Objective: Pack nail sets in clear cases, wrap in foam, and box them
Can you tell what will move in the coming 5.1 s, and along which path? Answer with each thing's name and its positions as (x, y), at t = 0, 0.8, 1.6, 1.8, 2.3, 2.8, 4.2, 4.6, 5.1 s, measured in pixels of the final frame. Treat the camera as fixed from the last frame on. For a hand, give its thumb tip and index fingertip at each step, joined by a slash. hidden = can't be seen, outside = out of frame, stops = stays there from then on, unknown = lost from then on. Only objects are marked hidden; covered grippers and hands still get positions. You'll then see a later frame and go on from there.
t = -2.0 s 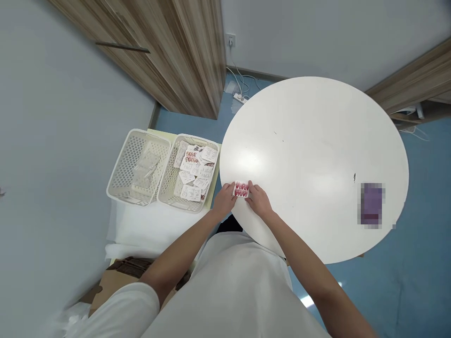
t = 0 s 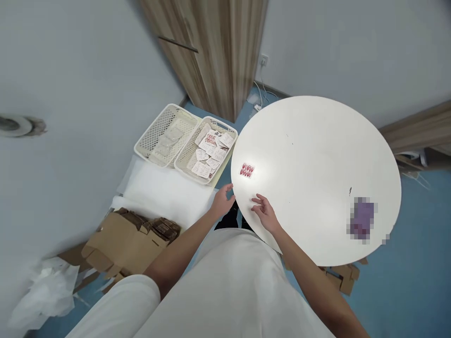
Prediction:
clear hinged plastic case: hidden hidden hidden (164, 133) (169, 135) (153, 137) (288, 256) (319, 244) (320, 235)
left hand: (233, 197)/(234, 186) (194, 233)/(195, 221) (153, 160)/(152, 155) (155, 144)/(157, 143) (164, 140)/(168, 138) (147, 145)/(151, 142) (285, 243)/(283, 220) (309, 237)/(300, 221) (314, 228)/(308, 217)
right hand: (255, 207)/(256, 196) (224, 217)/(223, 211) (175, 152)/(175, 148) (172, 139)/(175, 135) (173, 137)/(178, 136) (161, 133)/(164, 133) (302, 254)/(297, 238) (330, 251)/(329, 246) (327, 258)/(342, 237)

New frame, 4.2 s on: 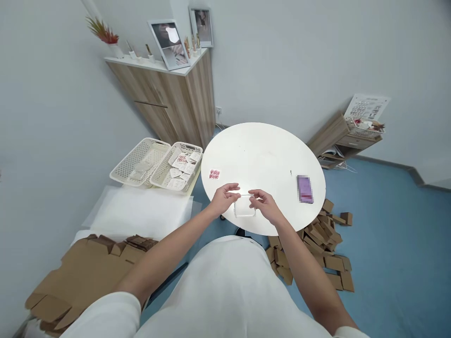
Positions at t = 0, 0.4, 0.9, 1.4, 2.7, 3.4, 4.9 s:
clear hinged plastic case: (245, 205) (267, 197) (268, 193) (275, 196) (280, 197) (282, 195) (260, 192)
left hand: (240, 197)/(238, 187) (259, 194)/(254, 189) (262, 189)/(260, 186) (269, 205)/(265, 187) (276, 209)/(272, 189) (277, 207)/(272, 188) (258, 207)/(253, 194)
right hand: (251, 198)/(249, 194) (275, 199)/(276, 199) (276, 207)/(281, 191) (278, 210)/(277, 198) (283, 211)/(282, 200) (289, 198)/(288, 193) (263, 202)/(265, 196)

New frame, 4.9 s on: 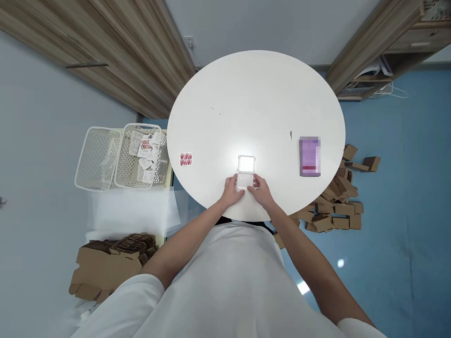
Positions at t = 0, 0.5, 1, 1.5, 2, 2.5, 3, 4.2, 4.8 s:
card of pink press-on nails: (186, 160) (186, 160) (186, 160) (186, 159) (187, 160) (186, 163) (231, 186) (247, 177) (246, 178)
left hand: (244, 191)/(239, 174) (241, 189)/(236, 171) (194, 182)/(195, 174) (184, 167)/(183, 152) (183, 168)/(183, 154) (183, 171)/(182, 155) (225, 193)/(229, 178) (241, 186)/(242, 170) (241, 187)/(239, 174)
right hand: (249, 187)/(254, 174) (250, 181)/(257, 170) (233, 178)/(237, 167) (195, 167)/(196, 153) (195, 166)/(194, 154) (194, 169)/(196, 156) (237, 194)/(241, 180) (254, 185)/(253, 171) (251, 186)/(253, 171)

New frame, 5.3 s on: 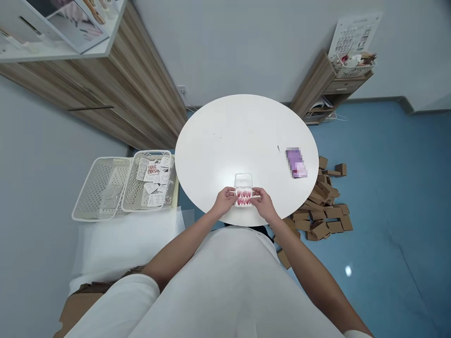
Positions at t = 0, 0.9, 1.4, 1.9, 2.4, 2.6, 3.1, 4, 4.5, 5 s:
card of pink press-on nails: (244, 198) (233, 209) (235, 207) (241, 208) (258, 201) (265, 200) (259, 195) (191, 181) (188, 174) (188, 174)
clear hinged plastic case: (244, 190) (234, 197) (234, 206) (240, 208) (258, 200) (265, 199) (259, 194) (191, 180) (188, 174) (188, 174)
left hand: (238, 197)/(236, 192) (222, 208)/(227, 199) (225, 207)/(231, 200) (229, 207)/(234, 201) (252, 210)/(252, 210) (259, 208)/(257, 209) (252, 205)/(247, 189) (189, 186)/(186, 178) (187, 185)/(184, 175) (187, 187)/(180, 175)
right hand: (251, 200)/(252, 190) (244, 195)/(245, 185) (247, 204)/(247, 200) (248, 212)/(251, 200) (266, 208)/(264, 197) (272, 206)/(270, 197) (266, 196)/(269, 188) (196, 183)/(199, 176) (191, 178)/(196, 170) (194, 175)/(200, 169)

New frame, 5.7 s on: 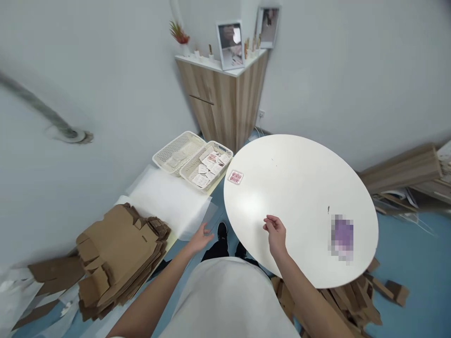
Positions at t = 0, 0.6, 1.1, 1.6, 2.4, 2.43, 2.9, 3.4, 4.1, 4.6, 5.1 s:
white foam sheet: (169, 200) (169, 200) (169, 200) (169, 200) (165, 199) (165, 199) (162, 199) (183, 200) (281, 215) (285, 219) (278, 216)
left hand: (215, 233)/(208, 223) (169, 249)/(169, 238) (156, 225)/(159, 219) (169, 189)/(170, 197) (164, 205)/(167, 206) (164, 204)/(167, 205) (158, 209)/(160, 207) (180, 223)/(179, 218) (260, 219)/(258, 216) (269, 221)/(264, 214) (267, 219)/(264, 203)
right hand: (269, 220)/(268, 218) (211, 211)/(211, 210) (185, 215)/(188, 208) (182, 201)/(178, 192) (165, 198)/(168, 191) (165, 197)/(169, 192) (165, 188)/(164, 181) (187, 214)/(185, 202) (305, 241)/(315, 225) (299, 223)/(315, 210) (276, 242)/(285, 224)

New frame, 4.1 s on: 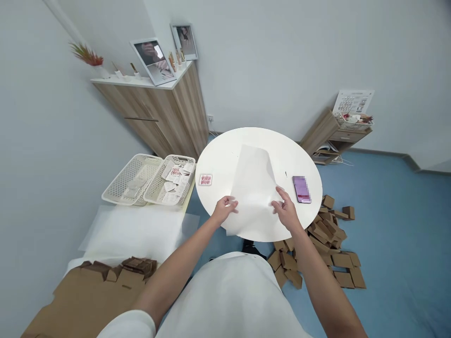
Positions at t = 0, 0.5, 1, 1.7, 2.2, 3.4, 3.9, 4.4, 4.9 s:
card of pink press-on nails: (205, 179) (205, 179) (205, 179) (205, 179) (205, 179) (259, 202) (259, 208) (259, 215) (258, 217)
clear hinged plastic case: (205, 179) (205, 179) (205, 179) (205, 179) (205, 179) (259, 202) (259, 208) (259, 214) (257, 216)
left hand: (237, 202)/(235, 202) (248, 203)/(242, 200) (246, 203)/(239, 191) (248, 214)/(241, 198) unknown
right hand: (274, 200)/(277, 186) (270, 193)/(277, 178) (260, 218)/(262, 201) (255, 203)/(257, 194) (209, 184)/(216, 182) (266, 210)/(264, 206) (265, 220)/(262, 212) (269, 221)/(264, 219) (264, 228)/(258, 211)

